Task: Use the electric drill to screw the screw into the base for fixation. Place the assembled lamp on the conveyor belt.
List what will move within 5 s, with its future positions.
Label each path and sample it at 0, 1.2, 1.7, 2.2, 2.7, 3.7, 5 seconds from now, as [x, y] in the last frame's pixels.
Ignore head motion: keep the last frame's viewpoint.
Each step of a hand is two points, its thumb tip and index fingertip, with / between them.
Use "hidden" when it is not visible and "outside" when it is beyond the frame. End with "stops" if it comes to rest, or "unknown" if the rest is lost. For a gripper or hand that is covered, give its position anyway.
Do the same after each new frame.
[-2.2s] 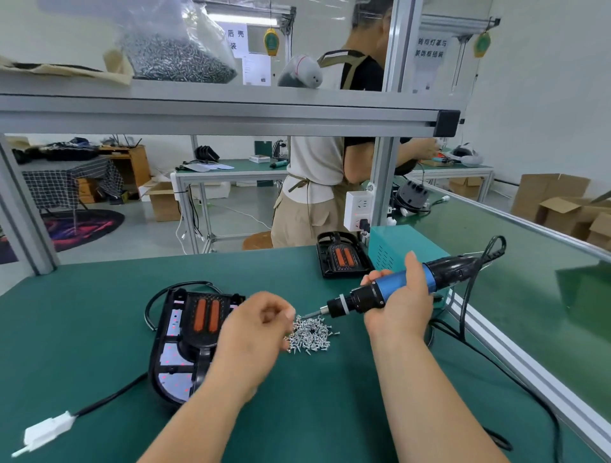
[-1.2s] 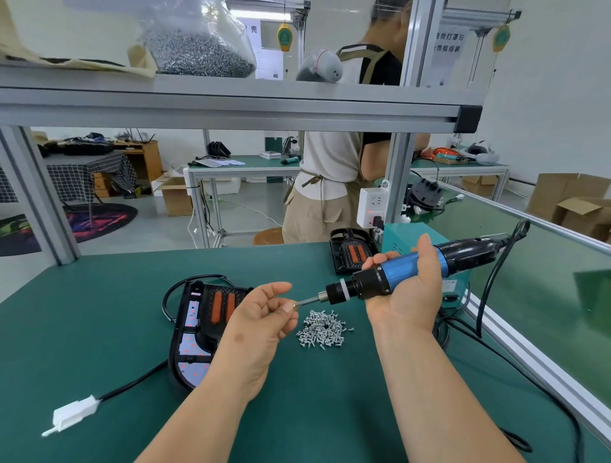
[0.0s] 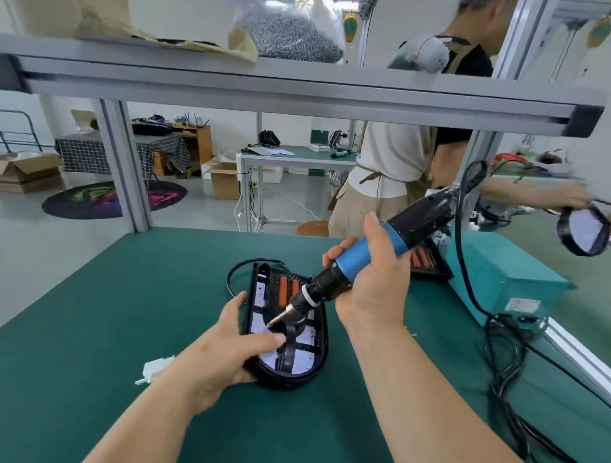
blue and black electric screwdriver: [364, 255] [306, 242] [303, 243] [310, 242] [426, 262] [418, 300] [418, 298]
black lamp with orange strips and cable: [287, 325] [286, 325] [286, 324] [290, 320] [285, 319] [287, 320] [223, 265]
left hand: [290, 339]/[259, 288] [288, 359]/[280, 290] [291, 357]/[271, 285] [293, 354]/[274, 282] [295, 347]/[286, 297] [257, 313]/[240, 334] [218, 283]/[219, 284]
right hand: [358, 218]/[364, 228] [300, 209]/[313, 215] [297, 210]/[308, 219] [314, 205]/[325, 212] [399, 231]/[413, 255] [415, 287]/[442, 301] [287, 361]/[285, 359]

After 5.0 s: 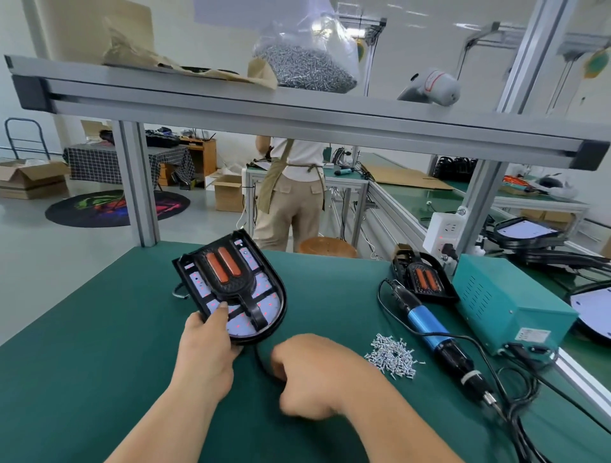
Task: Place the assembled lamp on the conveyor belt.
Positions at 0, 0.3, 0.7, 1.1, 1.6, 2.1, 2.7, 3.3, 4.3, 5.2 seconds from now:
black lamp with orange strips and cable: [232, 286] [183, 271] [144, 276] [268, 313] [308, 346] [301, 353] [305, 362] [266, 312] outside hidden
left hand: [225, 303]/[226, 304] [197, 296]/[196, 282] [171, 295]/[171, 285] [244, 339]/[258, 315] [278, 339]/[299, 308] [241, 287]/[268, 270] [295, 363]/[314, 333] [228, 279]/[260, 294] outside unknown
right hand: [295, 388]/[293, 387] [307, 403]/[270, 398] [404, 320]/[396, 306] [388, 289]/[384, 276] [309, 287]/[318, 260] [311, 295]/[302, 271] [302, 273]/[330, 238] [309, 302]/[284, 311] outside unknown

